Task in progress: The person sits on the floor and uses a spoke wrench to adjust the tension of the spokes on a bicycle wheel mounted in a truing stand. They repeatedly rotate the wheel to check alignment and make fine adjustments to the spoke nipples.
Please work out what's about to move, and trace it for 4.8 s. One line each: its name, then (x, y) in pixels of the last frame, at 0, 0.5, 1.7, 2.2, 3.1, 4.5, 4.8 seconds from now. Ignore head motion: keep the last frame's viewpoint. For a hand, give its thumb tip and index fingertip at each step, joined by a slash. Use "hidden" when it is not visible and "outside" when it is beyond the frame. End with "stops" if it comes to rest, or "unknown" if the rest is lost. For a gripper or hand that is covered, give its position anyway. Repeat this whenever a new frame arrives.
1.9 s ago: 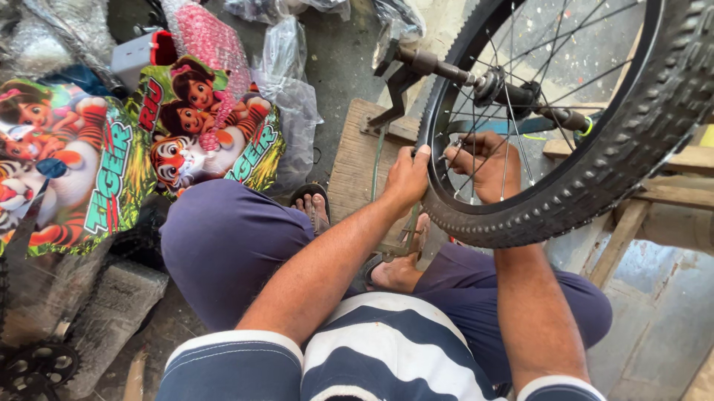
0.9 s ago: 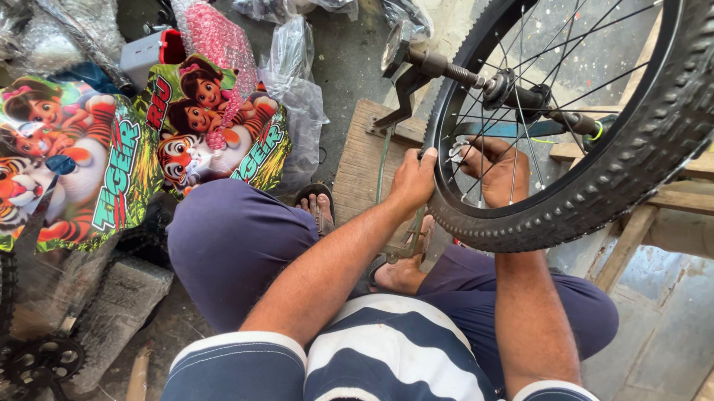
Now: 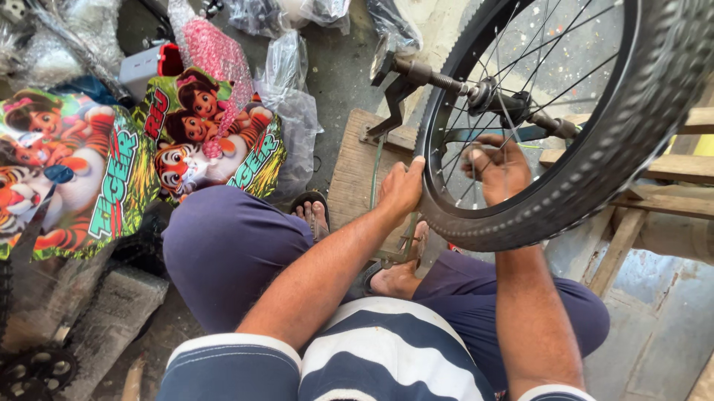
black spoked bicycle wheel: (532, 108) (528, 109) (527, 111) (547, 108) (529, 114) (531, 111) (550, 106)
round metal spoke wrench: (471, 157) (448, 142) (448, 135) hidden hidden hidden hidden
left hand: (420, 157)/(409, 172) (419, 164)/(410, 175) (417, 160)/(407, 172) (427, 119)/(413, 110) stops
right hand: (475, 152)/(482, 142) (449, 150)/(456, 132) (457, 138)/(453, 129) (603, 188)/(577, 171) (518, 200)/(530, 187) (485, 217)/(493, 198) (596, 210)/(574, 183)

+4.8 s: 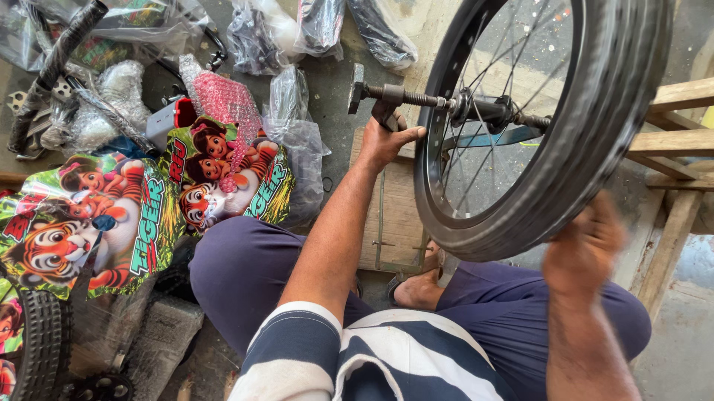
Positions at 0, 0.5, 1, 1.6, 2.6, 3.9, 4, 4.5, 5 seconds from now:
left hand: (424, 131)/(404, 127) (424, 130)/(403, 126) (424, 130)/(404, 127) (425, 131)/(406, 129) (426, 132)/(407, 128) (415, 177)/(414, 185) stops
right hand: (575, 216)/(558, 186) (438, 240)/(436, 237) (461, 243)/(463, 225) (454, 251)/(472, 229) (472, 261)/(499, 233) (434, 165)/(442, 149) (437, 168)/(446, 153) (432, 164)/(431, 151) (435, 172)/(448, 155)

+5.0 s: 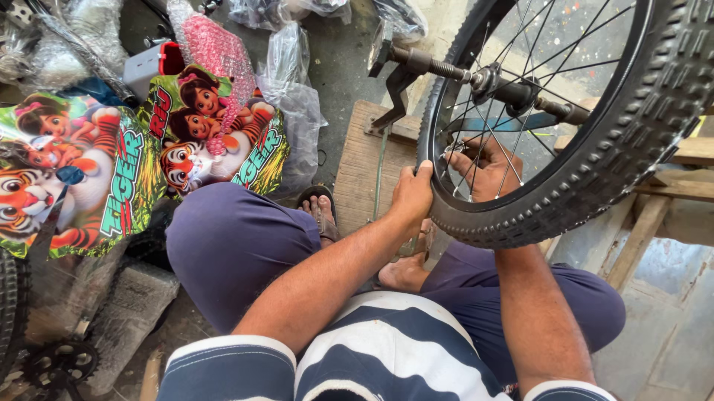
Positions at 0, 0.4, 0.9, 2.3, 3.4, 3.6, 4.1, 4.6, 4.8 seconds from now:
round metal spoke wrench: (453, 153) (445, 148) (448, 154) (453, 152) (450, 153) (466, 161) (453, 168) (447, 171) (444, 170)
left hand: (426, 163)/(423, 172) (425, 162)/(422, 171) (427, 164)/(423, 173) (429, 156)/(418, 160) stops
right hand: (450, 158)/(464, 142) (449, 152)/(452, 138) (449, 156)/(461, 142) (457, 153)/(458, 138) (457, 154)/(460, 142) (471, 159)/(471, 147) (458, 174)/(458, 155) (456, 178)/(452, 158) (446, 177)/(445, 158)

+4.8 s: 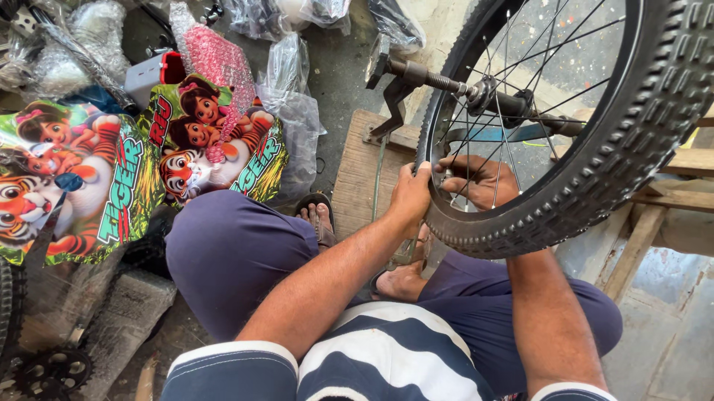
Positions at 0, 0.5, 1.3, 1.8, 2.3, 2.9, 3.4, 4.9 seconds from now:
round metal spoke wrench: (442, 176) (446, 171) (448, 171) (444, 172) (442, 162) (457, 179) (450, 176) (448, 172)
left hand: (425, 164)/(420, 163) (427, 165)/(430, 166) (434, 168)/(427, 163) (427, 177)/(432, 172) (436, 181)/(434, 170) (426, 156)/(430, 153) stops
right hand: (444, 182)/(443, 164) (446, 179)/(454, 169) (454, 183)/(447, 152) (450, 176)/(444, 161) (446, 158)/(442, 149) (462, 172)/(464, 159) (460, 177)/(459, 161) (453, 180)/(446, 154)

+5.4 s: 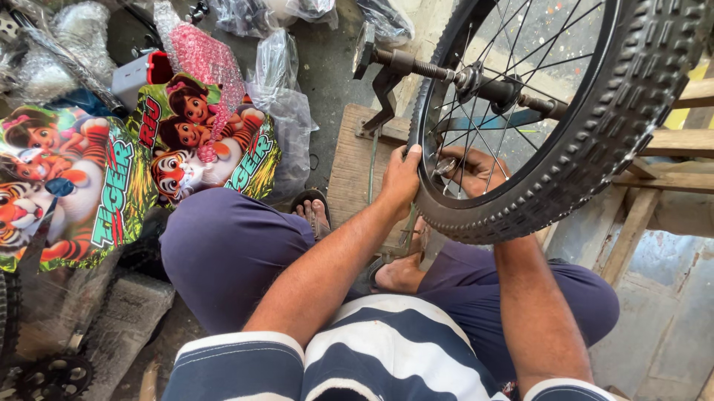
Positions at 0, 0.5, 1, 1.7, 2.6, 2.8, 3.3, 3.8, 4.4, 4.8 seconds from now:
black spoked bicycle wheel: (521, 97) (524, 97) (523, 97) (521, 101) (525, 98) (523, 103) (521, 98) (532, 95) (541, 93) (528, 95)
round metal spoke wrench: (445, 165) (438, 162) (452, 159) (439, 151) (436, 150) (434, 151) (462, 139) hidden hidden hidden
left hand: (415, 149)/(414, 147) (416, 147)/(415, 147) (415, 150)/(414, 150) (419, 155)/(411, 155) (419, 156)/(412, 156) (418, 155)/(413, 154) (421, 139)/(389, 133) (419, 112)/(403, 108) stops
right hand: (446, 170)/(445, 154) (444, 167)/(439, 146) (454, 166)/(462, 156) (441, 149)/(439, 137) (430, 154)/(435, 141) (433, 157)/(438, 147) (466, 145)/(472, 132) (552, 178)/(549, 173) (519, 178)/(552, 141) (524, 171)/(526, 143)

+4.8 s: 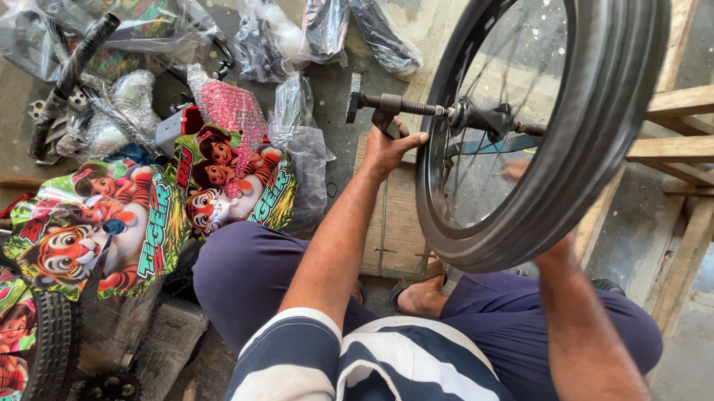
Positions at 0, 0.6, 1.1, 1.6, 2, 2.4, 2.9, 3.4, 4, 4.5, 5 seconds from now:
black spoked bicycle wheel: (515, 123) (526, 121) (525, 123) (520, 123) (521, 123) (521, 122) (522, 121) (519, 110) (522, 114) (523, 110) (522, 108)
round metal spoke wrench: hidden hidden hidden hidden hidden hidden hidden hidden (458, 191) (443, 177) (441, 182)
left hand: (426, 137)/(406, 134) (430, 136)/(409, 134) (430, 136)/(409, 135) (427, 136)/(407, 133) (428, 135)/(407, 131) (427, 134)/(406, 127) (428, 134)/(406, 127) (421, 167)/(416, 172) (418, 172)/(415, 180) stops
right hand: (518, 198)/(519, 170) (493, 182)/(491, 162) (461, 244)/(457, 232) (458, 252)/(453, 241) (459, 252)/(457, 241) (452, 256)/(453, 241) (438, 268)/(441, 250) (465, 226)/(466, 215) (461, 182)/(459, 165) (444, 180)/(449, 164) (449, 189)/(452, 169)

